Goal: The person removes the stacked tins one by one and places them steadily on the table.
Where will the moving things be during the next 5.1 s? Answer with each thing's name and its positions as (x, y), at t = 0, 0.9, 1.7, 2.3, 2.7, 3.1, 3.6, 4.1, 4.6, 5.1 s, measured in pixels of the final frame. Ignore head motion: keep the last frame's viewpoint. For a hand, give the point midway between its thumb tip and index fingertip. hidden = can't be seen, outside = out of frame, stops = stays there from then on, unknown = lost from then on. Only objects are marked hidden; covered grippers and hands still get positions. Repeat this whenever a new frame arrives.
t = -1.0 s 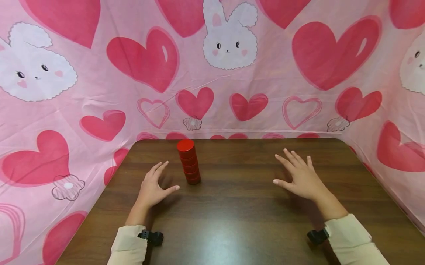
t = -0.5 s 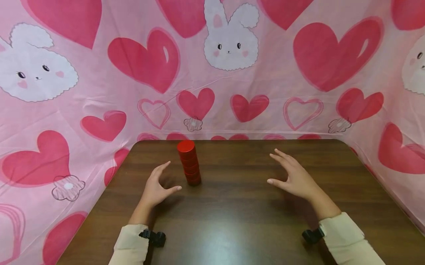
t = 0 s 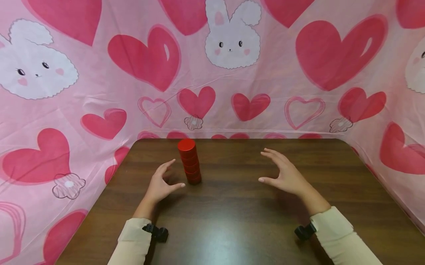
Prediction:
left hand: (179, 173) (185, 171) (189, 170) stops
right hand: (261, 168) (246, 162) (231, 157) (216, 155) (206, 150) (197, 146) (192, 146) (188, 146) stops

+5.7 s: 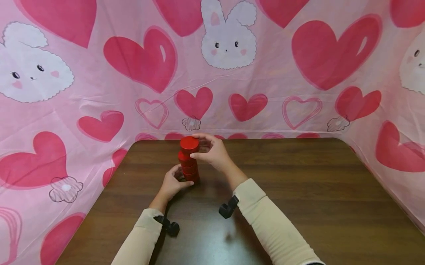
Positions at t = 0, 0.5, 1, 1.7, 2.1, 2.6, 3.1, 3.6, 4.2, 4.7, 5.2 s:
round red tin: (190, 145) (196, 148) (205, 151) (214, 155) (218, 158) (223, 163) (228, 168) (227, 174) (227, 176) stops
right hand: (191, 144) (198, 147) (206, 150) (216, 155) (220, 159) (225, 165) (230, 170) (230, 176) (229, 179) (230, 176) (232, 172)

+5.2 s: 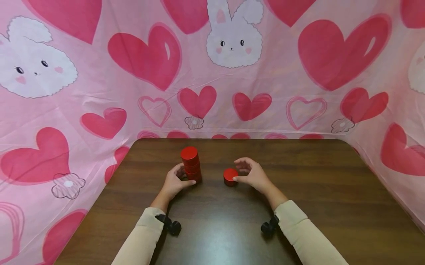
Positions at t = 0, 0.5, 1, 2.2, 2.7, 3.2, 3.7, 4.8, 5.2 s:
right hand: (235, 172) (231, 169) (222, 166) (202, 157) (195, 156) (191, 156) (189, 155) (195, 155) (198, 158)

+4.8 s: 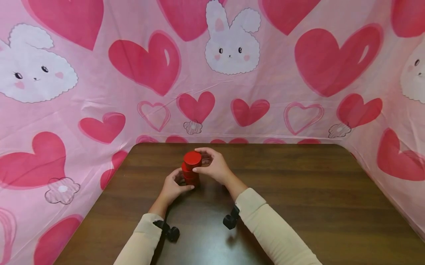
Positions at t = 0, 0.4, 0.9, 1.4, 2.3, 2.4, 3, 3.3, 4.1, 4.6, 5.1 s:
round red tin: (193, 160) (195, 162) (200, 165) (208, 167) (219, 171) (221, 172) (229, 174) (232, 175) (240, 175) (245, 175) (250, 176)
right hand: (194, 160) (196, 162) (201, 166) (208, 167) (221, 172) (222, 172) (231, 175) (234, 176) (242, 176) (247, 176) (253, 178)

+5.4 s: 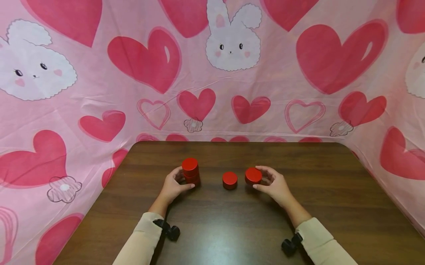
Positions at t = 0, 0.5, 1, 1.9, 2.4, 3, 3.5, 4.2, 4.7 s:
right hand: (256, 178) (256, 180) (255, 182) (256, 182) (255, 175) (249, 172) (237, 169) (221, 167) (209, 167)

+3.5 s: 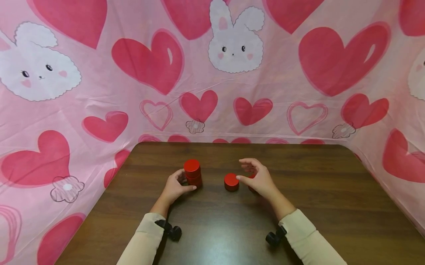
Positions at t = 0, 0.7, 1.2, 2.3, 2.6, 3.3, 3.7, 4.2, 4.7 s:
round red tin: (192, 168) (192, 168) (192, 168) (194, 169) (194, 169) (198, 167) (202, 168) (209, 168) (218, 170)
right hand: (239, 170) (223, 168) (211, 168) (194, 169) (193, 170) (198, 168) (202, 169) (210, 170) (219, 171)

